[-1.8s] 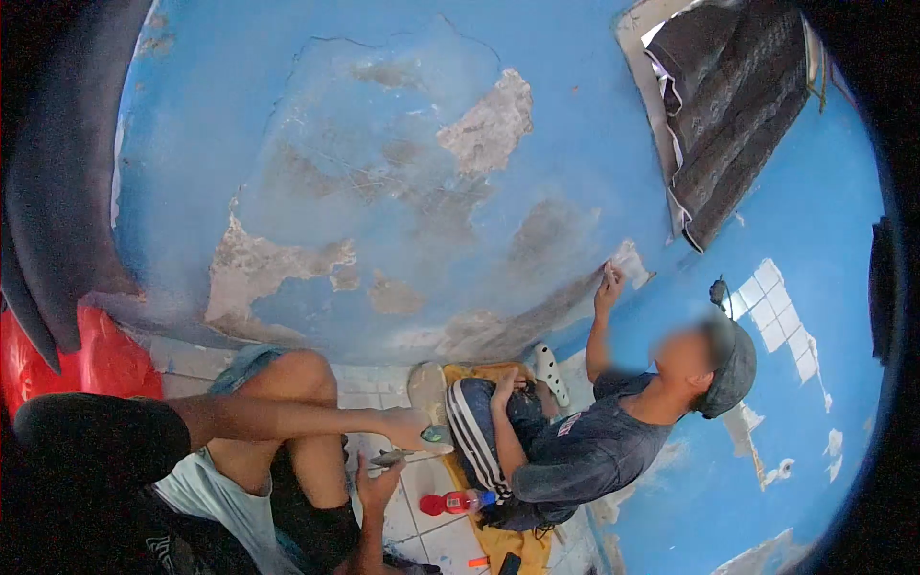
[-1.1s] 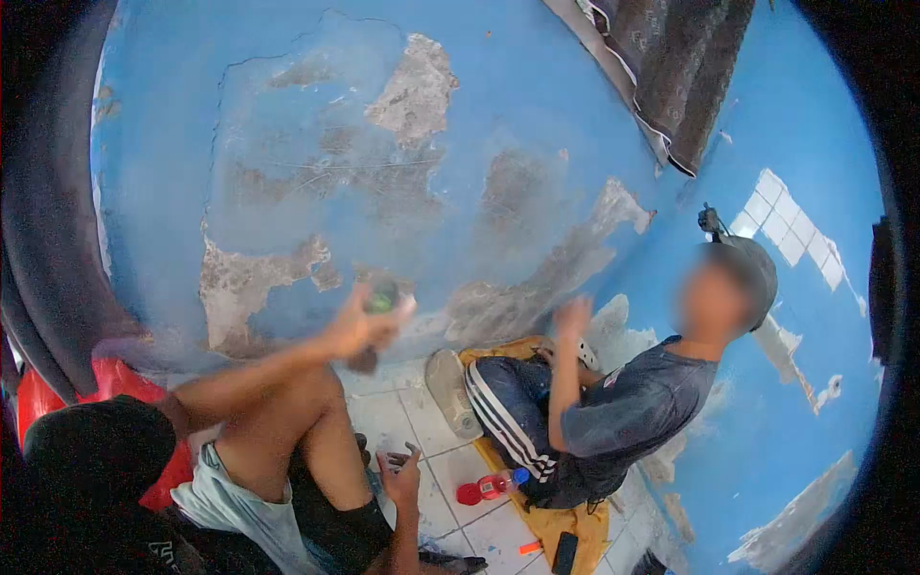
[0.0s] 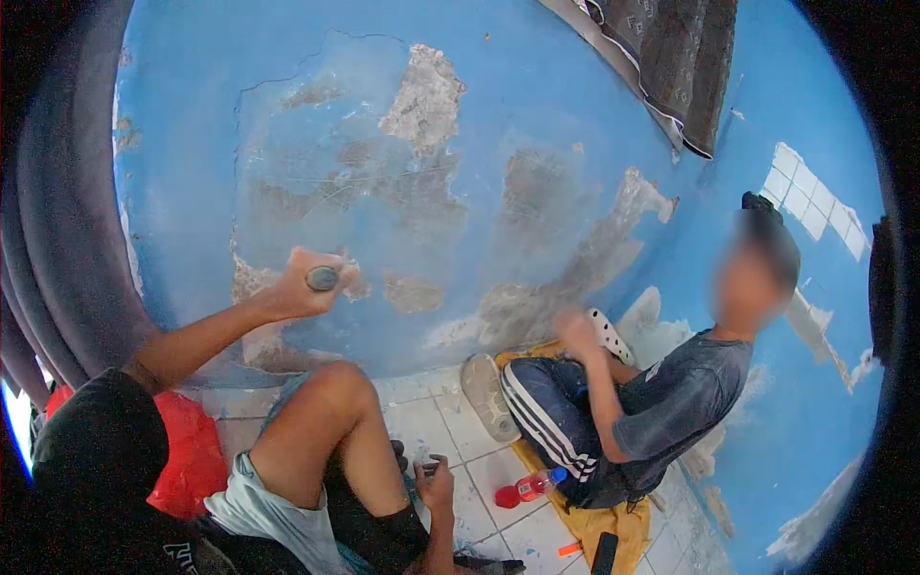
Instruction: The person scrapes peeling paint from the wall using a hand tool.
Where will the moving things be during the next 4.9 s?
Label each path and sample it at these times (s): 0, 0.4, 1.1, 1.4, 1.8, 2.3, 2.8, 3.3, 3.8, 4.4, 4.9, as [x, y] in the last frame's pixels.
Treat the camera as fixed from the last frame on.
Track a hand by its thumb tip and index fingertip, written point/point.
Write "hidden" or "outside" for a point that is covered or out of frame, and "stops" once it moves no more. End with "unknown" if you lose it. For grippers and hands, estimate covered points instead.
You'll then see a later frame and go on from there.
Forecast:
paint scraper with dark green handle: [325, 279] [318, 281] [330, 289] [339, 290] [329, 287] [330, 308] [344, 288] [337, 272] [346, 258] [358, 252] [373, 296]
left hand: [354, 276]/[328, 287] [347, 278]/[326, 287] [354, 290]/[335, 296] [357, 298]/[339, 302] [350, 298]/[330, 304] [351, 308]/[336, 313] [361, 286]/[348, 295] [368, 273]/[345, 282] [376, 258]/[348, 267] [387, 251]/[368, 262] [394, 301]/[365, 301]

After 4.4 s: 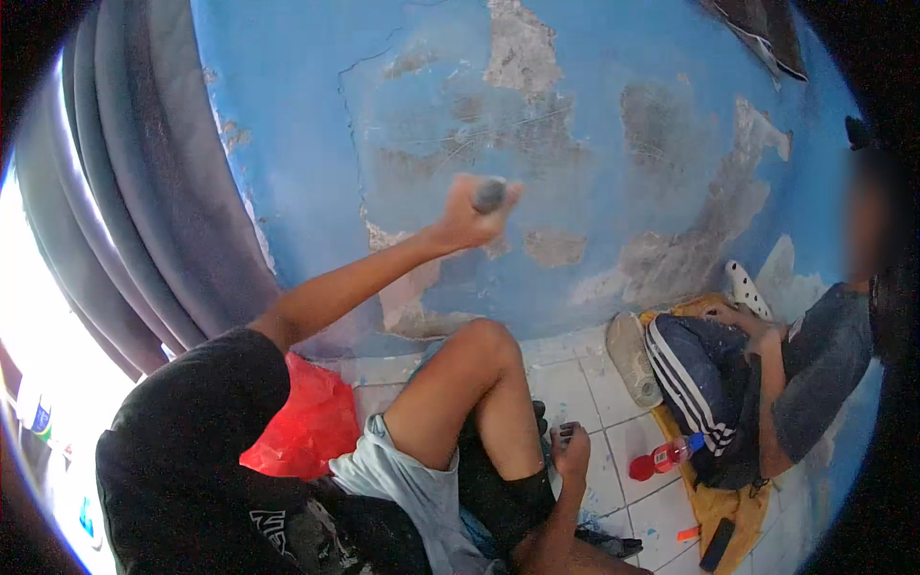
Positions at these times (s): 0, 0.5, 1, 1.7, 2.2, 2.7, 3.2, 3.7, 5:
paint scraper with dark green handle: [489, 197] [510, 242] [500, 215] [473, 239] [492, 247] [480, 226] [475, 212] [452, 198] [485, 198]
left hand: [517, 192]/[501, 207] [531, 244]/[503, 248] [515, 219]/[497, 230] [498, 230]/[497, 231] [521, 231]/[506, 241] [500, 212]/[483, 220] [487, 210]/[475, 220] [482, 190]/[472, 208] [519, 185]/[498, 200]

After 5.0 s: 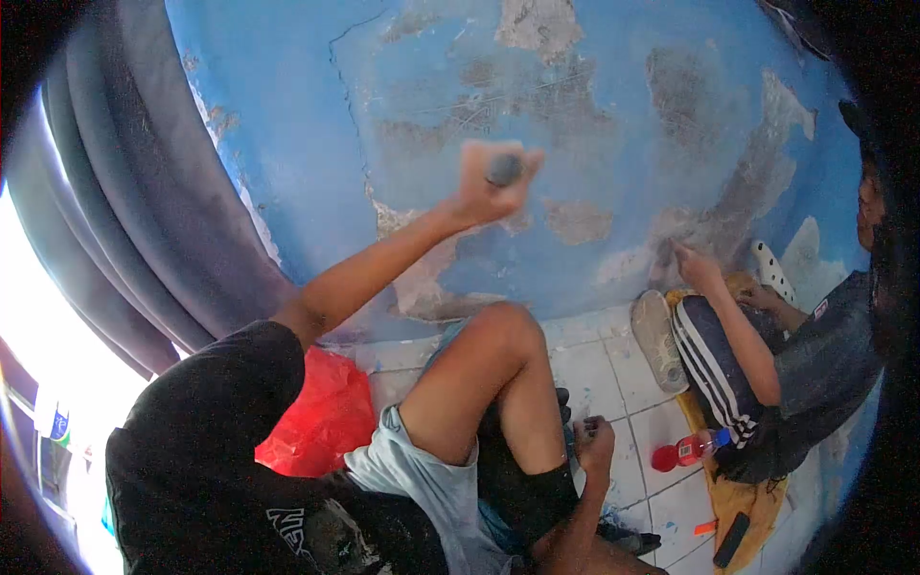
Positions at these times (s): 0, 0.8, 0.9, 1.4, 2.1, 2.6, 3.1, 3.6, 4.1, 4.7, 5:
paint scraper with dark green handle: [503, 171] [533, 186] [520, 190] [543, 175] [518, 166] [550, 223] [588, 348] [586, 334] [583, 327] [582, 310] [533, 206]
left hand: [543, 157]/[518, 174] [555, 182]/[524, 197] [570, 184]/[532, 199] [572, 172]/[538, 182] [578, 173]/[548, 182] [568, 220]/[550, 223] [585, 353]/[583, 343] [589, 353]/[568, 338] [585, 351]/[566, 339] [591, 325]/[576, 318] [549, 206]/[536, 222]
right hand: [582, 422]/[593, 422] [580, 423]/[591, 422] [584, 421]/[594, 420] [581, 423]/[593, 422] [579, 421]/[591, 423] [583, 425]/[594, 424] [580, 430]/[590, 430] [548, 405]/[558, 396] [592, 378]/[601, 368] [548, 422]/[539, 416] [575, 389]/[591, 373]

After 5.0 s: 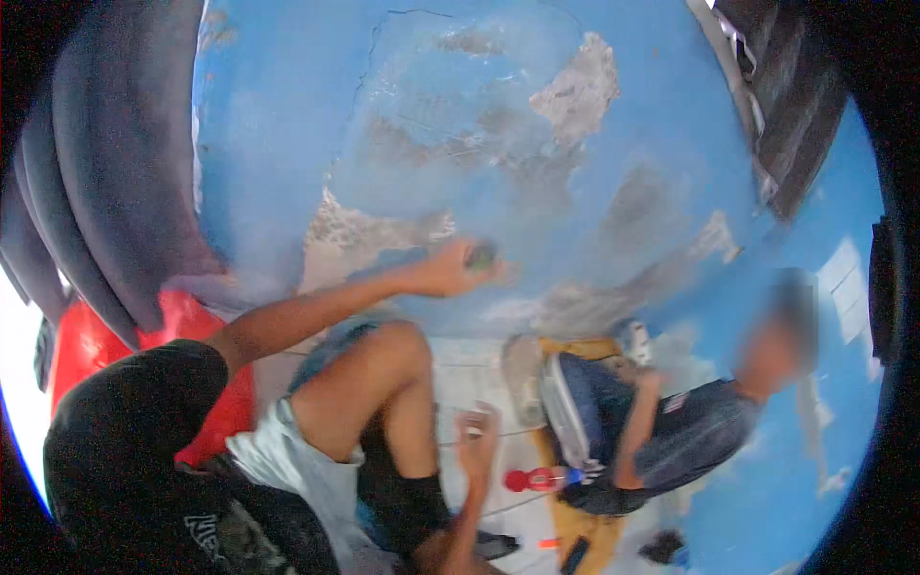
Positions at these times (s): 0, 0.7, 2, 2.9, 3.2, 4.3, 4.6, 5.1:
paint scraper with dark green handle: [480, 257] [483, 235] [512, 260] [522, 133] [460, 210] [439, 255] [518, 233] [462, 231]
left hand: [496, 265]/[475, 270] [508, 241]/[482, 238] [538, 272]/[504, 266] [516, 181]/[515, 156] [459, 208]/[445, 201] [437, 283]/[438, 269] [540, 247]/[510, 246] [485, 237]/[450, 250]
right hand: [461, 416]/[476, 405] [451, 422]/[464, 420] [462, 425]/[473, 425] [501, 417]/[510, 417] [518, 421]/[530, 416] [486, 445]/[495, 441] [471, 442]/[479, 441] [474, 445]/[481, 443]

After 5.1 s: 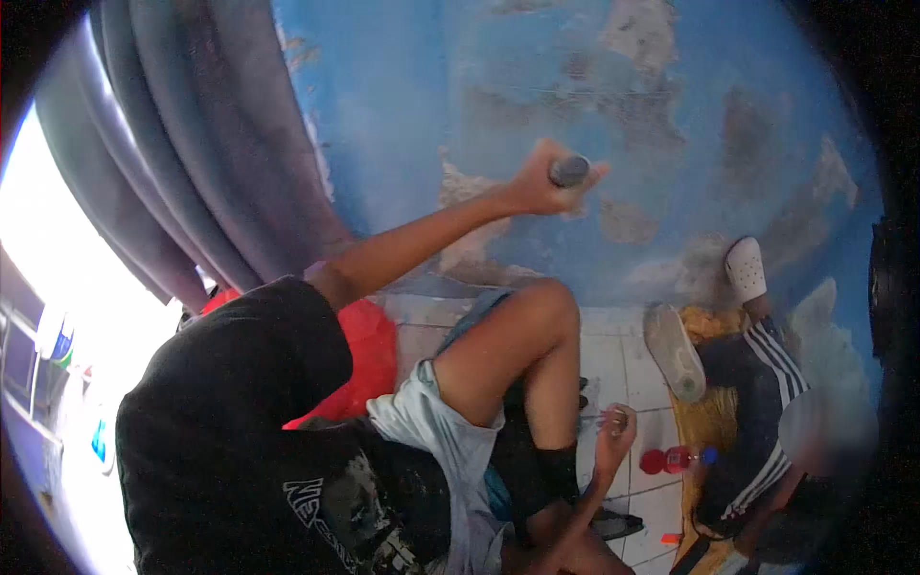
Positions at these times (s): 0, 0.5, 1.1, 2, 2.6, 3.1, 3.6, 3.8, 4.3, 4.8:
paint scraper with dark green handle: [568, 172] [468, 166] [513, 199] [494, 110] [558, 189] [556, 183] [574, 216] [563, 194] [568, 198] [578, 189]
left hand: [592, 174]/[561, 193] [510, 158]/[489, 182] [548, 211]/[521, 214] [533, 121]/[518, 137] [590, 199]/[583, 202] [581, 196]/[572, 199] [586, 215]/[594, 214] [574, 202]/[572, 204] [592, 199]/[583, 204] [613, 203]/[594, 211]
right hand: [606, 413]/[613, 412] [676, 357]/[683, 343] [626, 331]/[620, 322] [596, 401]/[603, 399] [605, 396]/[604, 401] stops

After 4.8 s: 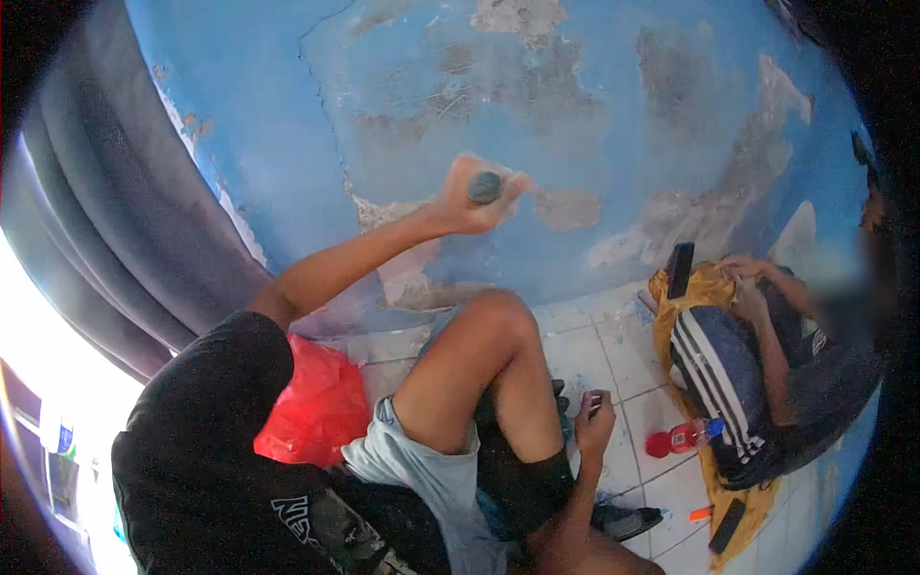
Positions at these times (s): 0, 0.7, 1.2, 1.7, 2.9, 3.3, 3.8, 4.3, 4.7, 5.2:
paint scraper with dark green handle: [484, 188] [497, 213] [608, 366] [601, 335] [361, 229] [356, 266] [373, 266] [408, 253] [388, 261] [455, 274]
left hand: [526, 192]/[509, 206] [518, 214]/[513, 211] [592, 376]/[593, 365] [600, 354]/[592, 343] [376, 179]/[381, 227] [348, 213]/[372, 267] [379, 227]/[381, 270] [422, 240]/[420, 256] [404, 257]/[398, 274] [480, 276]/[465, 289]

